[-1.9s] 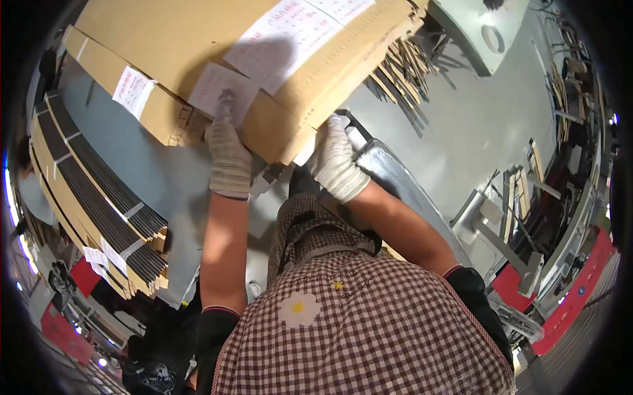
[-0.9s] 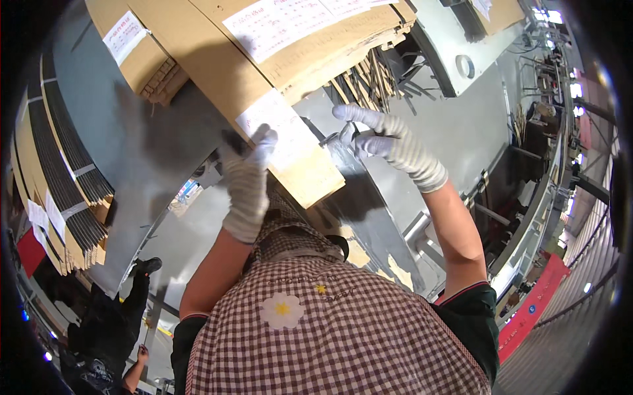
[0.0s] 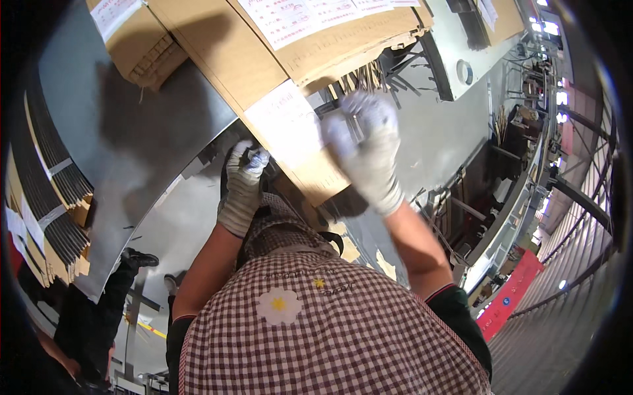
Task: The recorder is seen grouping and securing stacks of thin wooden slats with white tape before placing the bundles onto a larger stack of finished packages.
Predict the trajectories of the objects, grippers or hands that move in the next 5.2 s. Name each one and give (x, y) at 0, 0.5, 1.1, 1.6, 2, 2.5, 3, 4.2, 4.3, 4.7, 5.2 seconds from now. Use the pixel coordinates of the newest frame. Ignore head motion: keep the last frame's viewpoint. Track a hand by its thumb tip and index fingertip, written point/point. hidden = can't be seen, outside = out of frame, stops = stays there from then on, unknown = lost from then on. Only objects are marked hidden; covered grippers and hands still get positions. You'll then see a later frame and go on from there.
bundle of long brown slats: (237, 64) (242, 76) (237, 57) (258, 81) (278, 122) (278, 122) (276, 112) (308, 161) (317, 175) (340, 225) (311, 172)
roll of white tape: (341, 114) (338, 109) (303, 145) (327, 111) (342, 146) (326, 100) hidden hidden hidden (300, 155) (344, 112)
left hand: (259, 149)/(256, 141) (317, 102)/(318, 94) (312, 157)/(309, 132) (252, 110)/(237, 100) (292, 179)/(273, 158) (259, 144)/(257, 129) (251, 129)/(259, 123) (277, 147)/(265, 131) (289, 130)/(274, 116) (290, 190)/(267, 171) (271, 128)/(272, 124)
right hand: (329, 122)/(346, 107) (283, 169)/(294, 126) (304, 191)/(303, 162) (318, 121)/(312, 115) (353, 181)/(330, 155) (323, 124)/(328, 113) (280, 154)/(297, 118) (353, 159)/(341, 144) (339, 153)/(325, 135) (307, 194)/(270, 188) (292, 164)/(305, 131)

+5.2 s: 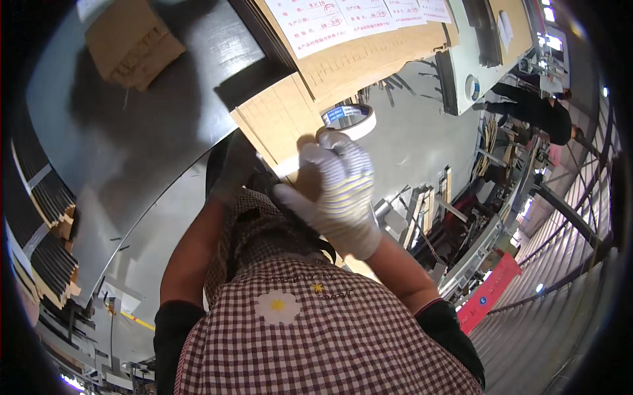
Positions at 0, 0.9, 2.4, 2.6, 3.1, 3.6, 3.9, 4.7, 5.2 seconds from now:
bundle of long brown slats: (316, 193) (342, 244) (375, 254) (261, 293) (260, 314) (349, 283) (357, 340) hidden hidden
roll of white tape: (348, 120) (313, 159) hidden (306, 277) (295, 282) (461, 299) hidden hidden hidden
left hand: (269, 132)/(268, 127) (307, 163)/(310, 134) (266, 276)/(275, 246) (251, 296)/(254, 277) (262, 319)/(245, 310) (187, 262)/(193, 245) (168, 286)/(221, 260) (102, 183)/(108, 173) outside
right hand: (294, 181)/(314, 150) (311, 206)/(310, 168) (351, 333)/(382, 302) (277, 311)/(287, 285) (267, 314)/(266, 291) (441, 294)/(459, 286) (473, 317)/(478, 322) (374, 196)/(376, 189) (375, 200)/(374, 202)

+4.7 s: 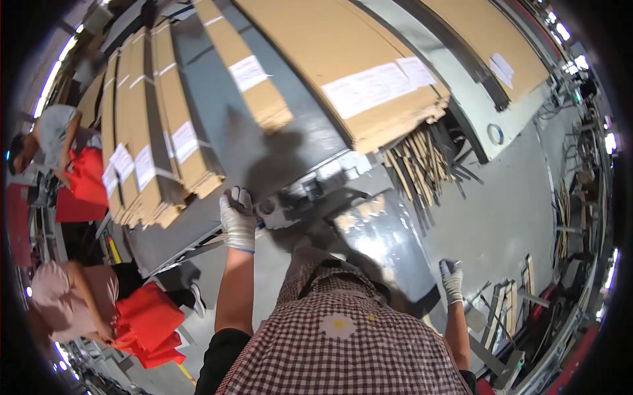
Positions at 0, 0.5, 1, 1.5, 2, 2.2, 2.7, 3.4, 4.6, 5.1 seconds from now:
bundle of long brown slats: (302, 49) (302, 49) (323, 55) (312, 65) (351, 106) (368, 167) (397, 197) (397, 197) (332, 118) (327, 81)
roll of white tape: hidden hidden (393, 163) (365, 173) (400, 163) (422, 167) (433, 244) (434, 228) (413, 181) (375, 197)
short taped bundle of slats: (240, 61) (258, 44) (276, 45) stops
left hand: (224, 187)/(230, 183) (284, 91)/(259, 84) (354, 101)/(352, 91) (340, 107)/(329, 109) (381, 168)/(371, 164) (380, 176)/(373, 173) (436, 184)/(425, 183) (387, 210)/(378, 186) (401, 164)/(400, 162) (373, 187)/(376, 175)
right hand: (440, 266)/(442, 260) (445, 279)/(444, 282) (410, 153)/(395, 150) (395, 142)/(376, 136) (395, 190)/(396, 188) (403, 184)/(405, 181) (413, 237)/(416, 242) (440, 250)/(433, 212) (378, 193)/(395, 163) (383, 190)/(399, 155)

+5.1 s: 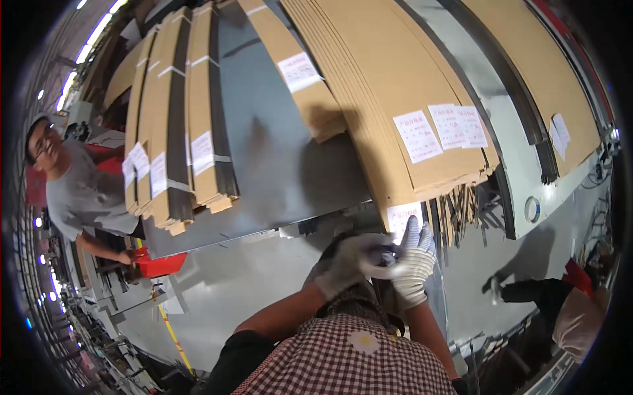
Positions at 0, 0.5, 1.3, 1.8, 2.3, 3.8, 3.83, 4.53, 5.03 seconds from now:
bundle of long brown slats: (361, 114) (349, 98) (382, 156) (388, 186) (392, 189) (401, 227) (401, 227) (409, 272) (406, 270)
roll of white tape: (381, 255) (412, 229) (411, 242) (411, 250) (442, 235) (430, 218) (428, 217) (445, 228) (395, 242)
left hand: (382, 244)/(389, 232) (417, 243)/(421, 213) (409, 260)/(397, 252) (412, 248)/(399, 223) (391, 244)/(387, 240) (391, 217)/(385, 200) (384, 206)/(374, 193) (389, 227)/(376, 204) (361, 257)/(360, 251)
right hand: (392, 247)/(419, 218) (418, 247)/(421, 241) (448, 278)/(443, 275) (429, 256)/(414, 238) (421, 247)/(431, 233) (426, 227)/(423, 219) (420, 223)/(418, 214) (451, 244)/(443, 214) (383, 264)/(369, 252)

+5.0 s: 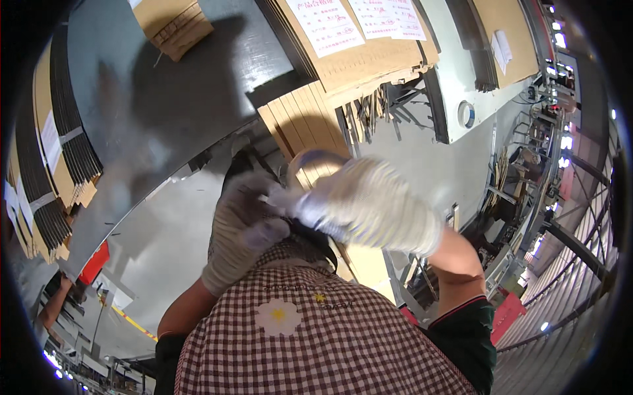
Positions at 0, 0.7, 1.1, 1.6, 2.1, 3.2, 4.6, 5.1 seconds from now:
bundle of long brown slats: (336, 202) (336, 202) (323, 170) (336, 216) (346, 203) (348, 214) (267, 324) (258, 320)
roll of white tape: (316, 173) (346, 112) (381, 131) (313, 152) (352, 127) (420, 265) (298, 271) (284, 273)
left hand: (272, 201)/(268, 192) (283, 150)/(270, 130) (339, 129)/(339, 116) (303, 152)/(306, 131) (328, 154)/(331, 122) (355, 263)/(371, 255) (281, 332)/(256, 312) (270, 332)/(239, 311)
right hand: (308, 214)/(282, 203) (328, 143)/(352, 111) (304, 167)/(337, 118) (292, 154)/(332, 109) (354, 124)/(354, 119) (437, 266)/(429, 247) (272, 289)/(256, 279) (261, 278)/(246, 274)

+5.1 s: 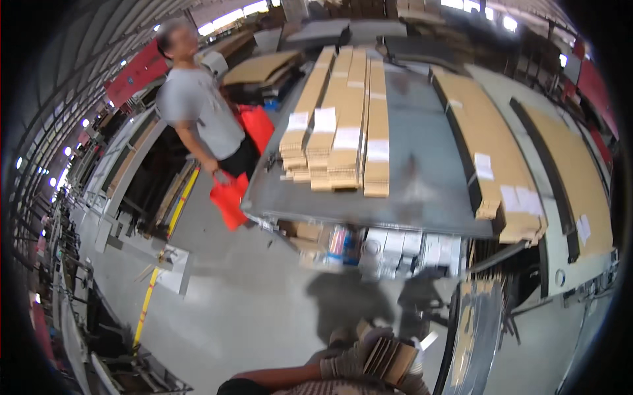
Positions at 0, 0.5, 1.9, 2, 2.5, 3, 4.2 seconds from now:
bundle of long brown slats: (389, 357) (490, 359) (400, 126) stops
roll of white tape: (426, 342) hidden (555, 230) (549, 214) (530, 211) (540, 192) (496, 251)
short taped bundle of slats: (473, 143) (473, 143) (473, 143) (473, 143) (457, 142) (461, 145) (463, 148)
stack of long brown slats: (493, 153) (493, 153) (493, 153) (493, 153) (493, 153) (493, 153) (478, 166)
left hand: (384, 376)/(392, 332) outside (427, 201)/(429, 196) (462, 197)/(456, 183) (449, 190)/(446, 187) (454, 183)/(450, 180) (482, 207)/(476, 221)

